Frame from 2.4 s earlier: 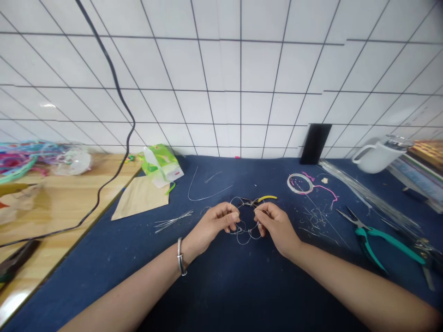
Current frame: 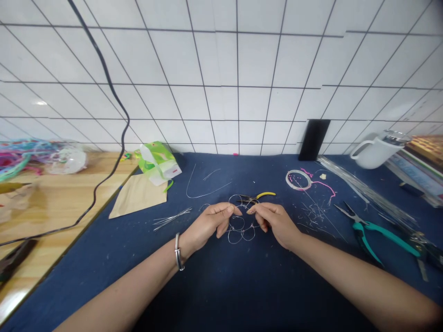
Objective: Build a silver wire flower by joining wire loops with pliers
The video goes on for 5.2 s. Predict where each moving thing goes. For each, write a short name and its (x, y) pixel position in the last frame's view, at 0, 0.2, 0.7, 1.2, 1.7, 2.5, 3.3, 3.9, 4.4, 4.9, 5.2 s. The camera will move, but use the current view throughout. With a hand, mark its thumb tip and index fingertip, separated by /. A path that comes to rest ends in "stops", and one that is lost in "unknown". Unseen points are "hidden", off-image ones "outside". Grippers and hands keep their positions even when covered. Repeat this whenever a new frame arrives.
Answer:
silver wire flower: (241, 219) (240, 219) (242, 221) (238, 217) (239, 214) (242, 228) (241, 232) (239, 231) (234, 223) (234, 221) (231, 221)
small yellow-handled pliers: (256, 198) (256, 198) (256, 198) (256, 198) (256, 198) (256, 198) (256, 198) (256, 198) (255, 201) (264, 197) (256, 209)
left hand: (234, 207)/(243, 213) (233, 207)/(242, 213) (235, 209)/(244, 216) (232, 205)/(240, 211) (230, 203)/(238, 207) (239, 218)/(241, 207) (240, 224)/(241, 226) (240, 220)/(242, 223) (234, 209)/(236, 211) (232, 208)/(234, 211) (231, 207)/(233, 210)
right hand: (259, 206)/(250, 214) (257, 207)/(249, 215) (253, 215)/(253, 219) (254, 212)/(250, 209) (255, 212)/(253, 213) (255, 219)/(252, 222) (253, 227)/(251, 228) (252, 225)/(248, 221) (263, 211)/(258, 193) (269, 202)/(266, 200) (258, 212)/(254, 202)

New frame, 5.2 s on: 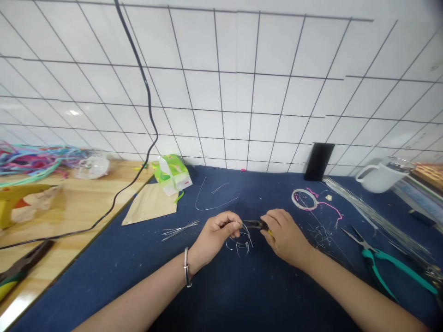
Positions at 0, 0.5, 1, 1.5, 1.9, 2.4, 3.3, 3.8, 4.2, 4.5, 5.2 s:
silver wire flower: (239, 238) (245, 237) (244, 238) (244, 240) (244, 240) (246, 238) (245, 241) (246, 241) (246, 241) (247, 243) (249, 248)
small yellow-handled pliers: (263, 227) (263, 229) (263, 229) (263, 231) (264, 231) (263, 233) (265, 234) (265, 234) (265, 235) (265, 235) (266, 238)
left hand: (240, 223)/(242, 226) (241, 229)/(244, 231) (241, 228)/(244, 229) (241, 229)/(242, 233) (243, 232)/(244, 234) (240, 234)/(241, 238) (241, 237)/(241, 242) (238, 236)/(241, 240) (239, 238)/(241, 242) (242, 241)/(243, 245) (244, 246)/(244, 250)

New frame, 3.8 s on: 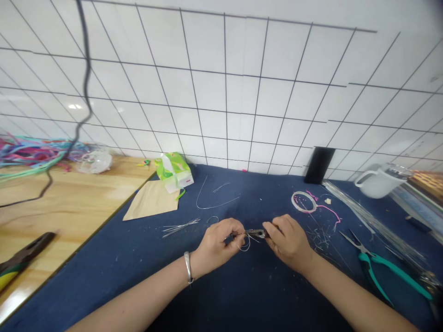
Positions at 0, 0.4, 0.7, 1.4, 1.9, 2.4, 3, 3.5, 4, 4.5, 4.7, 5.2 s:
silver wire flower: (246, 240) (247, 240) (248, 242) (250, 247) (251, 248) (252, 250) (246, 264) (248, 267) (239, 281) (238, 283) (241, 275) (243, 250)
small yellow-handled pliers: (265, 234) (265, 235) (265, 235) (266, 238) (266, 239) (266, 240) (266, 247) (265, 252) (262, 253) (262, 253) (262, 253) (263, 238)
left hand: (240, 235)/(242, 239) (241, 236)/(242, 241) (243, 239)/(244, 244) (245, 245)/(245, 248) (246, 245)/(245, 249) (246, 245)/(245, 248) (247, 258)/(245, 258) (246, 264)/(243, 263) (244, 270)/(242, 265) (241, 269)/(242, 264) (242, 266)/(241, 262) (243, 240)/(243, 241)
right hand: (268, 234)/(265, 225) (268, 235)/(265, 225) (269, 233)/(265, 224) (271, 234)/(266, 227) (270, 236)/(266, 230) (267, 237)/(265, 230) (268, 242)/(263, 234) (265, 247)/(262, 239) (264, 249)/(260, 241) (263, 251)/(258, 241) (262, 252)/(259, 241) (261, 239)/(262, 235)

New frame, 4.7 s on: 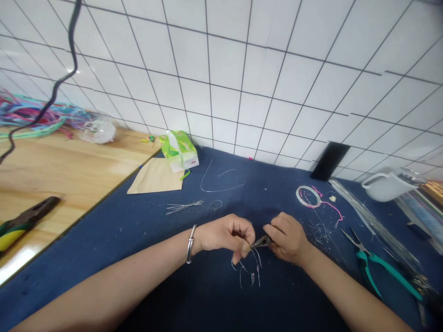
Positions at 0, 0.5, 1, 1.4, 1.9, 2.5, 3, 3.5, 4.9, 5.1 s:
silver wire flower: (247, 259) (250, 236) (237, 200) (230, 200) (237, 203) (238, 204) (236, 205) (238, 205) (245, 191) (244, 190)
small yellow-handled pliers: (267, 241) (268, 227) (262, 204) (266, 199) stops
left hand: (249, 251)/(248, 247) (251, 226)/(250, 227) (237, 188)/(237, 190) (234, 187)/(235, 188) (238, 193)/(240, 197) (238, 193)/(238, 198) (233, 188)/(233, 195) (233, 189)/(231, 196) (232, 186)/(233, 187) (234, 188)/(233, 185)
right hand: (267, 240)/(264, 230) (267, 228)/(267, 224) (262, 209)/(266, 203) (248, 186)/(243, 189) (248, 191)/(245, 197) (249, 192)/(247, 198) (249, 189)/(248, 195) (250, 189)/(248, 193) (257, 185)/(254, 188) (256, 186)/(253, 190)

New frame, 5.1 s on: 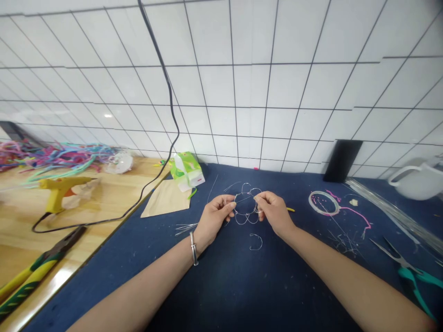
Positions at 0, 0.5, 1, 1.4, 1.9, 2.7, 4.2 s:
silver wire flower: (246, 204) (245, 214) (247, 219) (241, 228) (237, 226) (233, 220) (239, 219)
left hand: (236, 203)/(236, 199) (238, 206)/(238, 209) (241, 211)/(241, 212) (242, 211)/(242, 213) (236, 205)/(235, 214) (230, 201)/(231, 207) (236, 206)/(234, 209)
right hand: (259, 198)/(257, 202) (258, 198)/(254, 200) (255, 199)/(252, 203) (249, 207)/(246, 210) (249, 210)/(249, 215) (244, 215)/(238, 215) (251, 205)/(245, 214)

